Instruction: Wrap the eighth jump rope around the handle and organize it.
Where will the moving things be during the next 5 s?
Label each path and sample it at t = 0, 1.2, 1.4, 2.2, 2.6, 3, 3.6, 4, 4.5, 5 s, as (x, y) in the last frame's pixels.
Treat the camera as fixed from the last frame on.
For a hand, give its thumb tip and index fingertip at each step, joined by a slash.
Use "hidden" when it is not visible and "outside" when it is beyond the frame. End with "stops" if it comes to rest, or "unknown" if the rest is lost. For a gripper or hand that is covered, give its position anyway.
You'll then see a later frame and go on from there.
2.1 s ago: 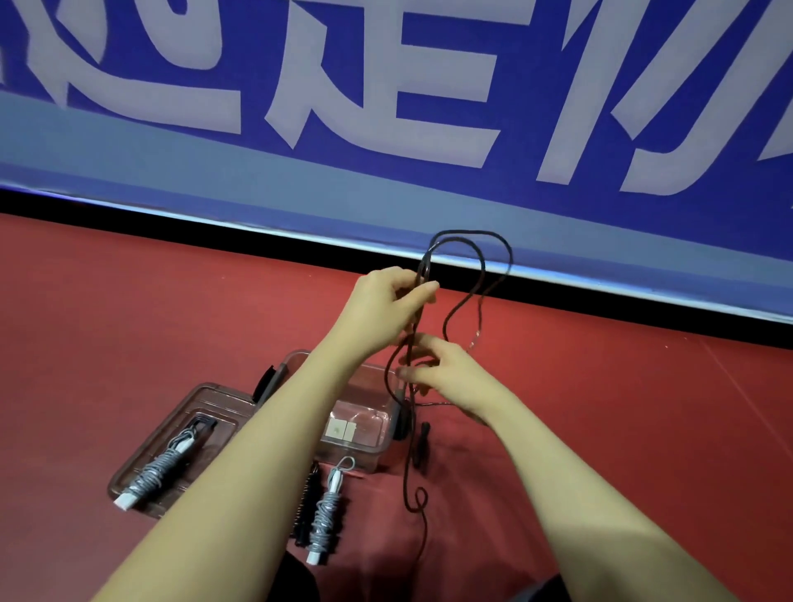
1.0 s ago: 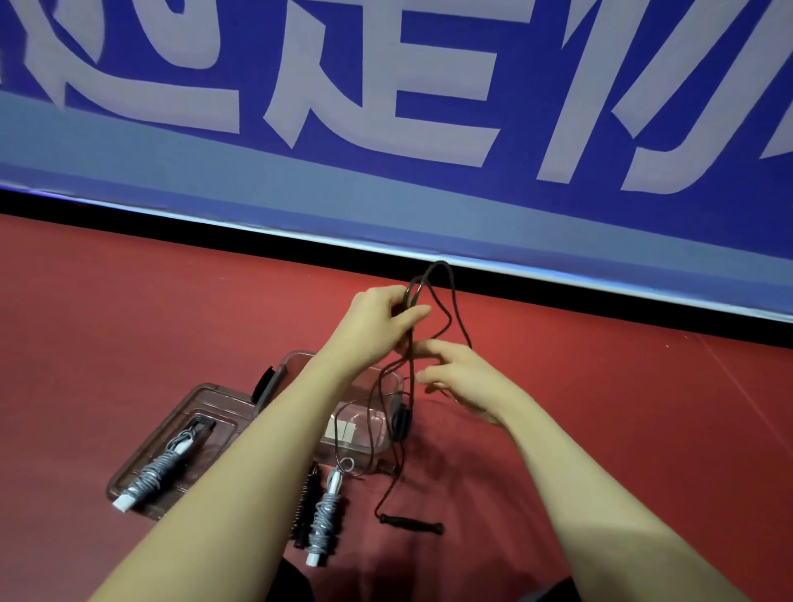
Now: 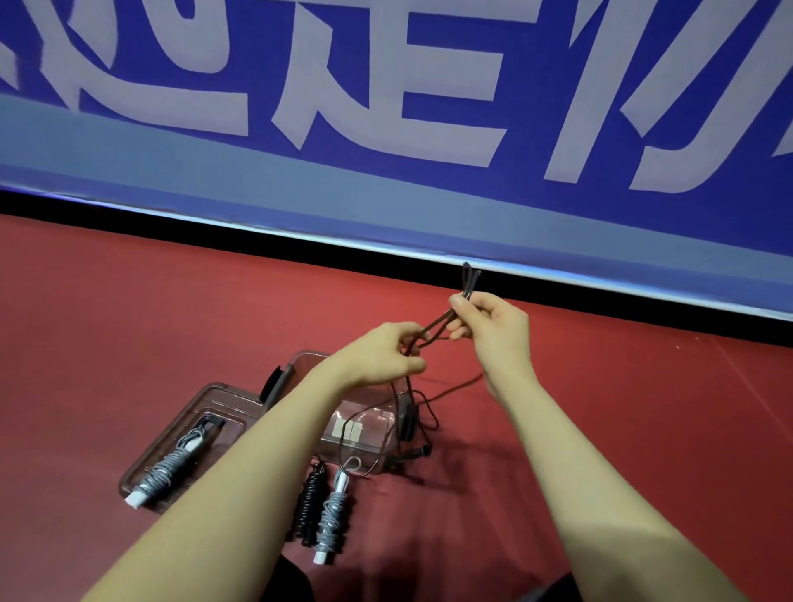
black jump rope: (415, 354) (411, 377) (428, 369) (427, 369) (413, 372) (426, 352) (410, 310) (413, 310) (409, 301) (377, 282)
left hand: (426, 360)/(435, 341) (427, 255)/(424, 292) (411, 329)/(418, 328) (409, 283)/(407, 299) (423, 346)/(428, 320) (444, 357)/(425, 308) (400, 310)/(394, 305) (381, 336)/(392, 321) (415, 298)/(405, 311) (425, 260)/(401, 277)
right hand: (455, 298)/(453, 308) (403, 343)/(404, 352) (431, 314)/(424, 321) (433, 363)/(416, 353) (437, 301)/(429, 315) (455, 289)/(441, 302) (471, 293)/(435, 322) (431, 311)/(426, 294) (436, 304)/(432, 312) (438, 293)/(427, 343)

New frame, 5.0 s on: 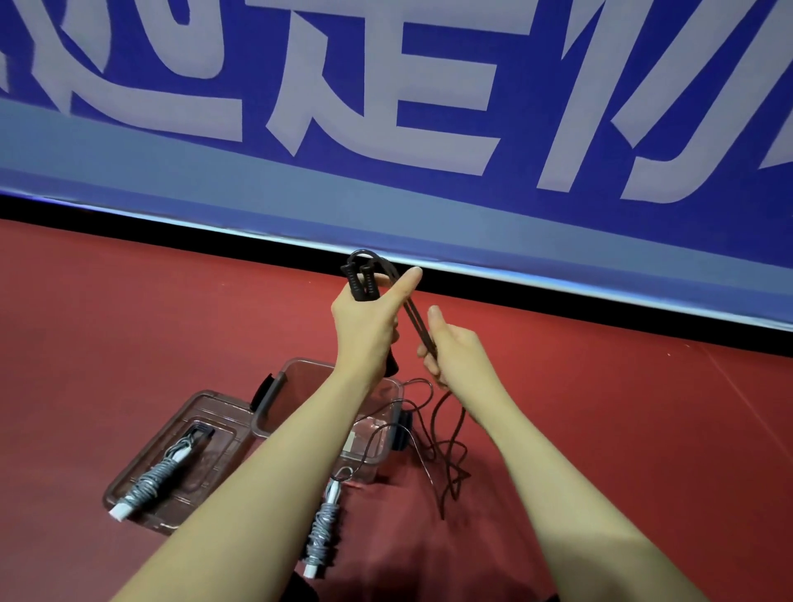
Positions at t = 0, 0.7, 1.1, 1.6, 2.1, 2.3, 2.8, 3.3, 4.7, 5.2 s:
black jump rope: (369, 292) (397, 327) (401, 326) (424, 339) (422, 358) (422, 363) (413, 364) (402, 366) (413, 383) (416, 329)
left hand: (418, 271)/(394, 287) (400, 277)/(392, 300) (400, 282)/(408, 304) (415, 346)/(415, 282) (393, 345)/(402, 339) (396, 349)/(397, 350) (394, 356)/(391, 345) (353, 378)/(353, 364) (387, 371)/(390, 362) (404, 332)/(392, 316)
right hand: (431, 303)/(420, 353) (437, 309)/(423, 355) (449, 308)/(426, 342) (479, 312)/(465, 340) (445, 317)/(455, 360) (436, 322)/(453, 366) (425, 333)/(431, 362) (452, 347)/(434, 348) (423, 342)/(452, 343) (425, 340)/(442, 352)

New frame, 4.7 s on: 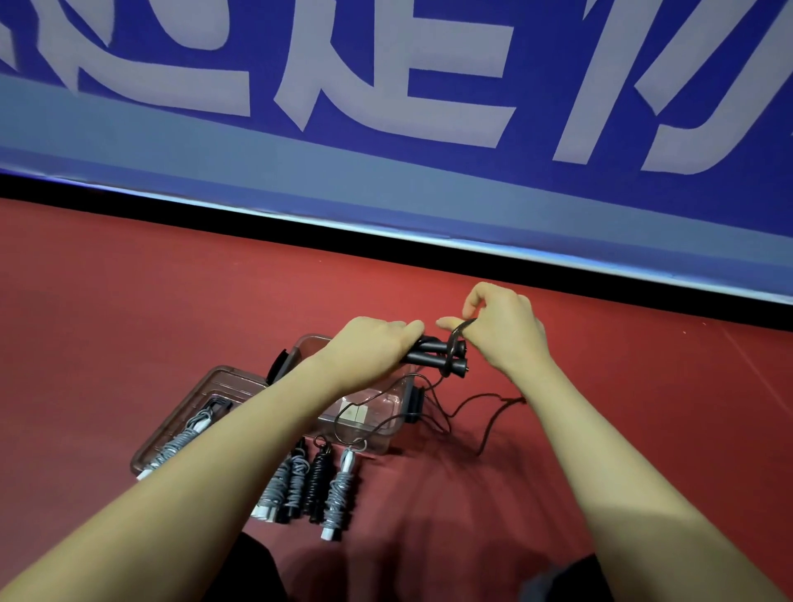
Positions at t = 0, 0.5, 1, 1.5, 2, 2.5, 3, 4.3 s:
black jump rope: (428, 354) (431, 300) (405, 307) (439, 367) (434, 285) (406, 305) (428, 362) (409, 310)
left hand: (402, 343)/(405, 334) (419, 303)/(407, 287) (379, 310)/(375, 305) (408, 354)/(406, 351) (418, 298)/(409, 288) (371, 314)/(371, 305) (401, 340)/(404, 334) (370, 312)/(373, 305)
right hand: (438, 313)/(467, 314) (440, 311)/(457, 323) (436, 343)/(440, 354) (439, 325)/(465, 306) (422, 314)/(444, 316) (434, 348)/(428, 352) (436, 308)/(462, 307) (437, 326)/(410, 320)

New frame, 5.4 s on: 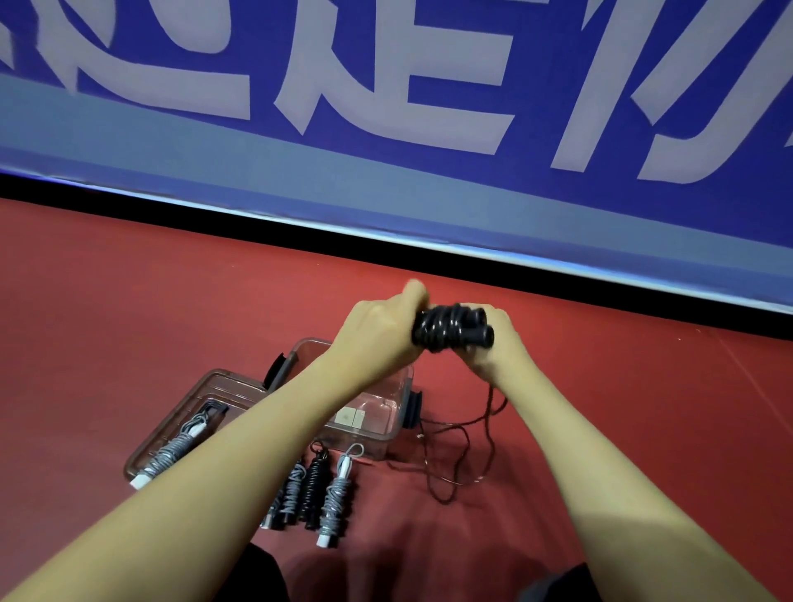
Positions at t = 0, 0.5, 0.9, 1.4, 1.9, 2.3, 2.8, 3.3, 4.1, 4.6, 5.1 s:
black jump rope: (436, 328) (409, 301) (413, 329) (430, 357) (433, 291) (406, 284) (409, 341) (432, 382) (401, 284) (416, 349) (425, 373)
left hand: (423, 314)/(420, 296) (372, 307)/(372, 286) (378, 322)/(378, 317) (403, 322)/(382, 338) (431, 303)/(409, 278) (382, 301)/(369, 289) (380, 328)/(381, 320) (407, 368)/(389, 366) (383, 303)/(369, 292) (388, 333)/(392, 322) (400, 342)/(389, 348)
right hand: (445, 331)/(456, 340) (422, 347)/(425, 352) (423, 306)/(414, 290) (439, 296)/(451, 328) (436, 312)/(448, 329) (413, 342)/(427, 345) (432, 333)/(427, 331) (436, 330)/(452, 338) (409, 352)/(428, 357) (442, 327)/(421, 318) (424, 328)/(448, 338)

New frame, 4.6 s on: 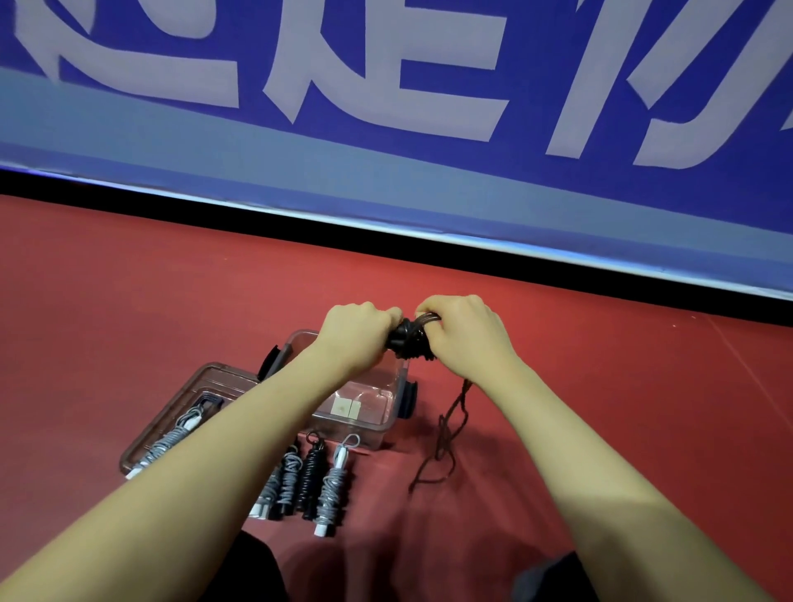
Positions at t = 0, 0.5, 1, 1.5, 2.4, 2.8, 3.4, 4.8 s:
black jump rope: (409, 339) (417, 363) (406, 260) (396, 296) (422, 364) (423, 282) (400, 295) (420, 287)
left hand: (381, 323)/(384, 312) (392, 332)/(381, 338) (409, 286)/(388, 272) (358, 310)/(356, 294) (397, 331)/(390, 339) (407, 300)/(398, 283) (353, 308)/(350, 280) (388, 295)/(383, 281)
right hand: (435, 316)/(413, 307) (416, 317)/(440, 327) (418, 303)/(437, 305) (406, 332)/(412, 333) (437, 315)/(439, 323) (428, 302)/(439, 308) (407, 340)/(424, 347) (427, 298)/(444, 310)

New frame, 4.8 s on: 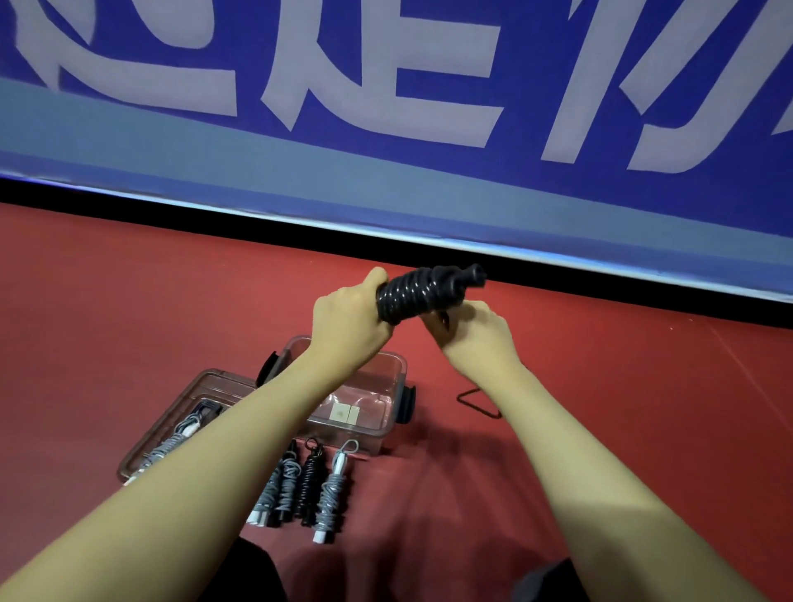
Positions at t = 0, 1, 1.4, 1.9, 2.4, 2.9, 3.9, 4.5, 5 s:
black jump rope: (416, 293) (403, 338) (411, 346) (404, 335) (416, 308) (398, 289) (411, 373) (401, 369) (407, 308)
left hand: (385, 300)/(379, 287) (343, 352)/(358, 332) (387, 311)/(375, 319) (358, 302)/(374, 271) (431, 324)/(416, 287) (385, 316)/(392, 269) (388, 373)/(403, 371) (375, 372)/(380, 350) (392, 329)/(407, 281)
right hand: (423, 303)/(440, 315) (428, 306)/(416, 304) (430, 324)/(427, 340) (413, 322)/(411, 336) (431, 300)/(426, 312) (411, 314)/(399, 322) (432, 345)/(446, 349) (415, 349)/(421, 345) (420, 306)/(425, 313)

